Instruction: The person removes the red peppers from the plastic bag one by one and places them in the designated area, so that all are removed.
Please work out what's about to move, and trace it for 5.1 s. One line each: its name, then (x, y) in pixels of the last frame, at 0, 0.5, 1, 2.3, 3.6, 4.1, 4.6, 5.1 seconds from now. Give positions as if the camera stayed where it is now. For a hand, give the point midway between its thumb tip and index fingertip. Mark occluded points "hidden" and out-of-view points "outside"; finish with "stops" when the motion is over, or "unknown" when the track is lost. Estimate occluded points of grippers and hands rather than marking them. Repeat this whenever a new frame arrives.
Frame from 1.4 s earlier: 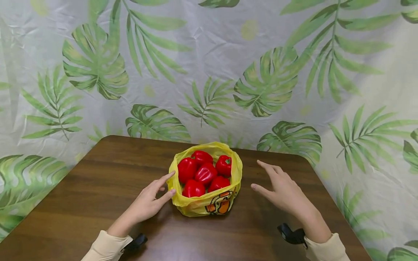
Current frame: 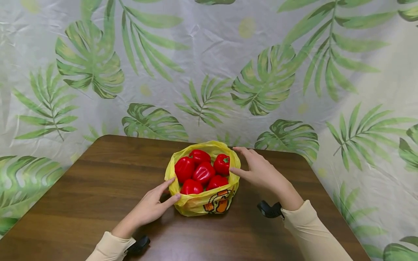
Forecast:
right hand: (234, 158) (222, 156) (213, 154) (195, 161) (192, 182) stops

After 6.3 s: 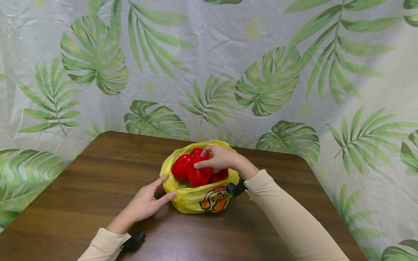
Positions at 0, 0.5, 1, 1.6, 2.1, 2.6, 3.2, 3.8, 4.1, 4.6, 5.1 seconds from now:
red bell pepper: (199, 172) (204, 166) (215, 160) (226, 157) (238, 155) (247, 157) (254, 165) (256, 170) stops
right hand: (202, 163) (210, 157) (221, 151) (232, 148) (244, 146) (252, 148) (258, 157) (259, 161) stops

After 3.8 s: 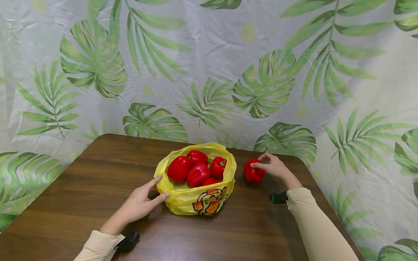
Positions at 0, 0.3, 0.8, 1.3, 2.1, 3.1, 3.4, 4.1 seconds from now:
right hand: (257, 162) (258, 164) (258, 165) (257, 165) (257, 164) (259, 162) (260, 156) (252, 145)

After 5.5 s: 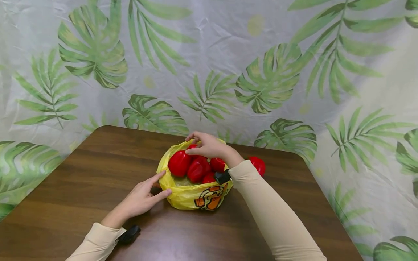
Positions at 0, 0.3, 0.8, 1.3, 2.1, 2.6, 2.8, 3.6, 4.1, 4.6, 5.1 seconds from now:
red bell pepper: (179, 163) (179, 163) (179, 163) (179, 166) (181, 172) (182, 173) (181, 173) (181, 168) (185, 162) (193, 155) (204, 147)
right hand: (190, 147) (181, 148) (177, 154) (178, 159) (181, 164) (182, 168) (182, 168) (183, 163) (186, 157) (195, 149) (208, 141)

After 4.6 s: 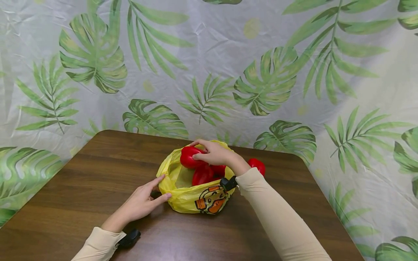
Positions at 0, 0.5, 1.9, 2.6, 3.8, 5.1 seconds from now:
red bell pepper: (192, 157) (203, 149) (236, 151) (257, 152) (280, 167) (278, 174)
right hand: (194, 151) (207, 144) (244, 146) (266, 147) (289, 164) (288, 170)

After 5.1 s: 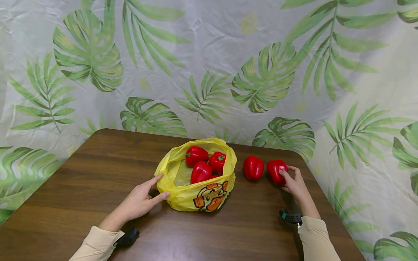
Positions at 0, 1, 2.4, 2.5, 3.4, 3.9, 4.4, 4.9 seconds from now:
right hand: (286, 167) (285, 168) (286, 170) (287, 170) (282, 146) (253, 134) (228, 135) (208, 141)

